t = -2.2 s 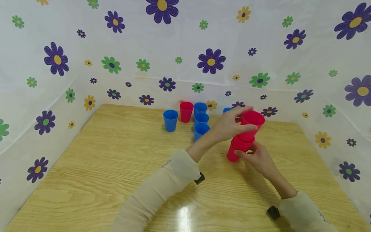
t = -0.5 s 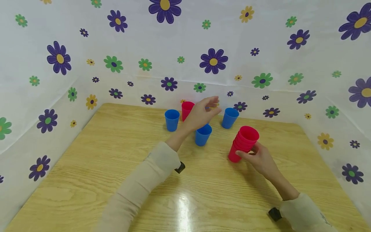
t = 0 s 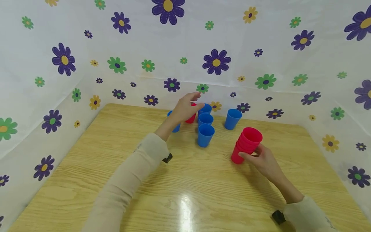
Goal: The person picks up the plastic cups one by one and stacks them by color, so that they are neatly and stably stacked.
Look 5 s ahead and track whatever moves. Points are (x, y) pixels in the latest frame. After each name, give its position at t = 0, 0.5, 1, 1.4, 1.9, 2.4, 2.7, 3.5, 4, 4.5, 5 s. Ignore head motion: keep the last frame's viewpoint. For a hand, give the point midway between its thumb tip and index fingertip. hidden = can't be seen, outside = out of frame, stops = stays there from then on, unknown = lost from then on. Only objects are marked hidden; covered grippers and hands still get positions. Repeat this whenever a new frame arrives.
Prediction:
red plastic cup: (191, 115) (191, 115) (191, 113) (190, 112) (190, 112) (188, 108) (189, 106) (189, 122) (191, 134) (206, 141) (228, 133)
left hand: (203, 99) (193, 101) (193, 105) unknown

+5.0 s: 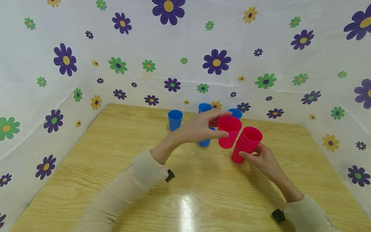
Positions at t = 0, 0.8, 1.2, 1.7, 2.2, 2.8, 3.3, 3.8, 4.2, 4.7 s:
stack of red plastic cups: (242, 150) (242, 149) (242, 149) (242, 149) (242, 149) (242, 149) (243, 148) (252, 141) (259, 138) (264, 132)
red plastic cup: (228, 131) (251, 119) (257, 119) (257, 123) (256, 126) (253, 133) (253, 133) (263, 127) (271, 123) (276, 118)
left hand: (229, 124) (251, 111) (258, 111) (259, 117) (258, 120) (257, 123) (242, 118) (214, 113) (195, 111) (171, 105)
right hand: (241, 146) (241, 146) (241, 146) (241, 147) (241, 147) (242, 146) (241, 146) (251, 140) (258, 136) (263, 131)

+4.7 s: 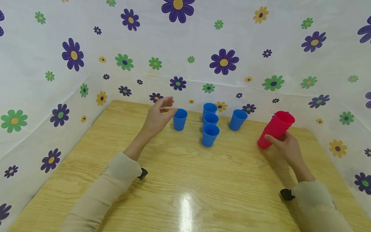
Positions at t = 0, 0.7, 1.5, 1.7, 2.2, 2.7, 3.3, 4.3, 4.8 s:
blue plastic cup: (180, 119) (180, 119) (180, 119) (180, 120) (181, 120) (180, 123) (177, 130) (173, 139) (172, 138)
left hand: (177, 104) (175, 110) (181, 112) (183, 112) (183, 112) (184, 116) (181, 124) (178, 133) (178, 133)
right hand: (269, 133) (272, 131) (293, 129) (295, 128) (280, 129) (258, 134) (237, 138) (218, 133) (211, 131)

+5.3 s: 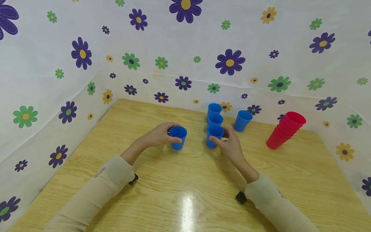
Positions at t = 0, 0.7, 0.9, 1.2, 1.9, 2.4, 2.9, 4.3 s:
blue plastic cup: (214, 137) (217, 139) (216, 138) (212, 136) (200, 125) (188, 121) (183, 121) (179, 132)
right hand: (215, 132) (217, 133) (215, 132) (212, 130) (201, 120) (189, 114) (183, 115) (198, 129)

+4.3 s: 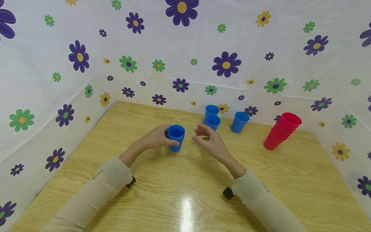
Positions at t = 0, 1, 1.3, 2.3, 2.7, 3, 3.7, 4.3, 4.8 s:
blue plastic cup: (239, 122) (239, 122) (239, 122) (239, 122) (239, 122) (240, 123) (239, 130) (237, 139) (230, 142)
right hand: (196, 130) (235, 133) (245, 130) (242, 118) (239, 117) (240, 118) (238, 125) (236, 134) (229, 137)

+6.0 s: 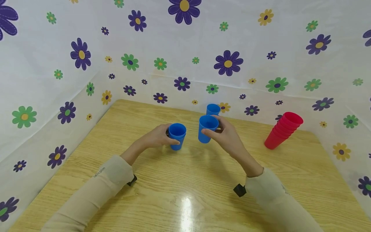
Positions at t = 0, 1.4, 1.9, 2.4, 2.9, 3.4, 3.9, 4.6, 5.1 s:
blue plastic cup: (208, 129) (182, 117) (177, 129) stops
right hand: (206, 124) (181, 112) (184, 119) (194, 124) (208, 133) (220, 131) (221, 126) (213, 122) (213, 121)

